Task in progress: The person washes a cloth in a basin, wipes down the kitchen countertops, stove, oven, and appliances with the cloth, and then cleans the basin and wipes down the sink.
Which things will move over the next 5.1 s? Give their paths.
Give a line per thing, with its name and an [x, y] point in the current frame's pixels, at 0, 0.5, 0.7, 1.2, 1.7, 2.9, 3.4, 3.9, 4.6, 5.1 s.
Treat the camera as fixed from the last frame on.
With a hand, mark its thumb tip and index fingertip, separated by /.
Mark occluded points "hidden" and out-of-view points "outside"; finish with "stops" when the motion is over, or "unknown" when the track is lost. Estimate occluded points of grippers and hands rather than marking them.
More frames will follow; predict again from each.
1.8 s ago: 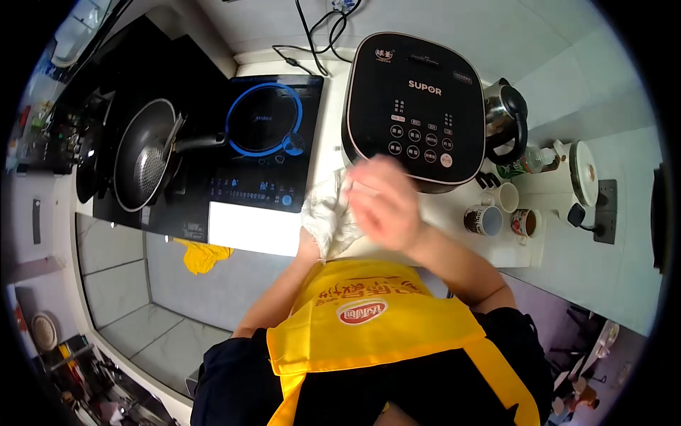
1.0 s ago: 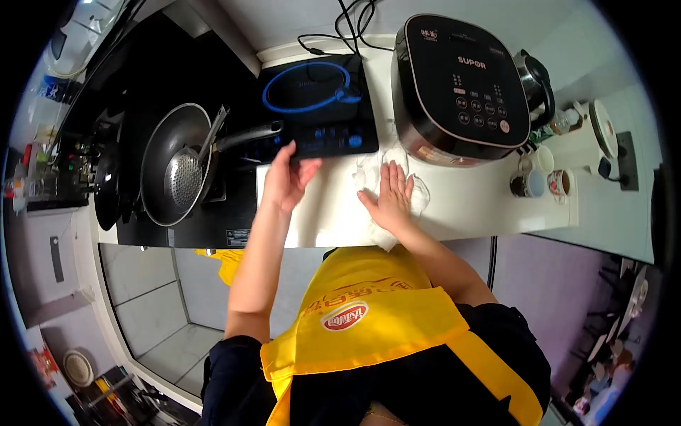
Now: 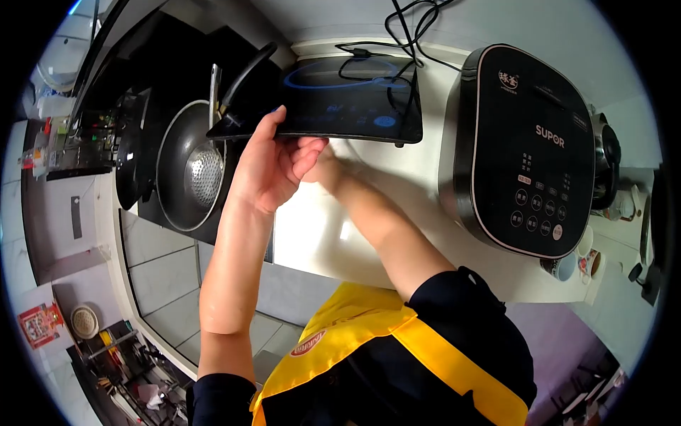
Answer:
white cloth: [332, 197] [262, 228] [264, 237] [243, 262] [250, 222] [196, 234] [158, 218] [133, 213] [164, 375] [207, 379]
black induction cooker with blue ring: [335, 101] [340, 142] [343, 150] [332, 144] [332, 144] [332, 144] [332, 144] hidden hidden hidden
left hand: [279, 108]/[313, 132] [318, 188]/[342, 197] [332, 204]/[354, 212] [251, 274]/[262, 264] [221, 335]/[226, 329] [218, 336]/[221, 332] [202, 340]/[204, 336] [164, 327]/[166, 324] [180, 379]/[180, 376] [195, 388]/[199, 389]
right hand: [283, 165]/[278, 135] [272, 265]/[259, 244] [273, 274]/[258, 259] [253, 275]/[246, 265] [226, 212]/[225, 193] [196, 247]/[188, 232] [157, 229]/[153, 217] [132, 218]/[132, 211] [158, 374]/[160, 375] [199, 376]/[202, 378]

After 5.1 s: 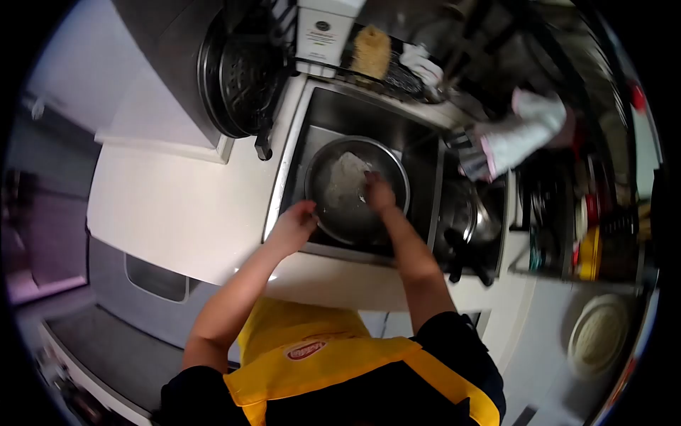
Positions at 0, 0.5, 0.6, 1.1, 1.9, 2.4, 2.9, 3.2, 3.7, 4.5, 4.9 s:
white cloth: [347, 179] [341, 206] [332, 210] [376, 189] [370, 214] [390, 220] [398, 208] [410, 141] [401, 171] [375, 226] [375, 226]
stainless steel basin: [356, 190] [357, 191] [356, 191] [357, 192] [358, 192] [358, 189] [399, 166] [381, 198] [371, 181] [399, 167] [407, 188]
left hand: [315, 219]/[313, 205] [306, 202]/[301, 174] [306, 202]/[300, 174] [309, 202]/[303, 176] [312, 203]/[302, 177] [322, 226]/[318, 223] [393, 165]/[383, 171] [398, 170]/[383, 181] [359, 154]/[363, 160] [414, 158]/[407, 156] [434, 172]/[426, 170]
right hand: [364, 188]/[364, 176] [339, 216]/[334, 207] [330, 205]/[326, 197] [374, 207]/[372, 198] [362, 227]/[367, 210] [408, 220]/[402, 210] [406, 223]/[420, 207] [411, 158]/[432, 142] [416, 167]/[407, 173] [479, 166]/[487, 153] [485, 161]/[494, 149]

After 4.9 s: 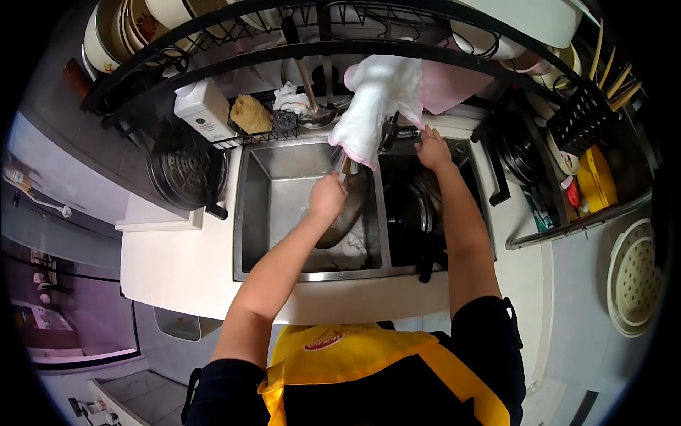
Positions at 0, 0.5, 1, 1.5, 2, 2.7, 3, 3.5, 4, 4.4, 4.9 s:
white cloth: [349, 248] [349, 248] [349, 248] [349, 248] [349, 248] [325, 252] [283, 238] [325, 188] [372, 244] [366, 179] [362, 262]
stainless steel basin: [346, 204] [320, 210] [330, 226] [442, 220] [448, 195] [426, 197] stops
left hand: [340, 181]/[336, 183] [295, 199]/[292, 194] [262, 205]/[268, 198] [291, 256]/[291, 249] [286, 252]/[285, 247] [198, 255]/[196, 248] stops
right hand: [416, 146]/[423, 130] [405, 155]/[420, 135] [366, 224]/[369, 224] [525, 231]/[500, 228] [495, 209]/[486, 209] [327, 261]/[320, 257] [280, 244]/[274, 233] [321, 202]/[327, 188] [363, 244]/[364, 235] [364, 194]/[367, 186] [350, 266]/[358, 263]

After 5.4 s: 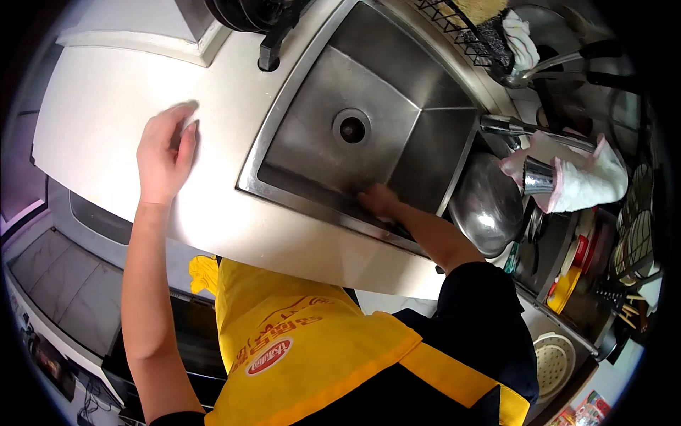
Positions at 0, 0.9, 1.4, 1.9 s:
white cloth: [368, 198] [360, 201] [355, 199] [330, 187]
left hand: [189, 125]/[189, 107] [196, 128]/[192, 108] [201, 128]/[196, 111] [113, 189]/[97, 177]
right hand: [359, 198]/[367, 203] [354, 211]/[353, 192] [345, 200]/[349, 200] [312, 178]/[324, 160]

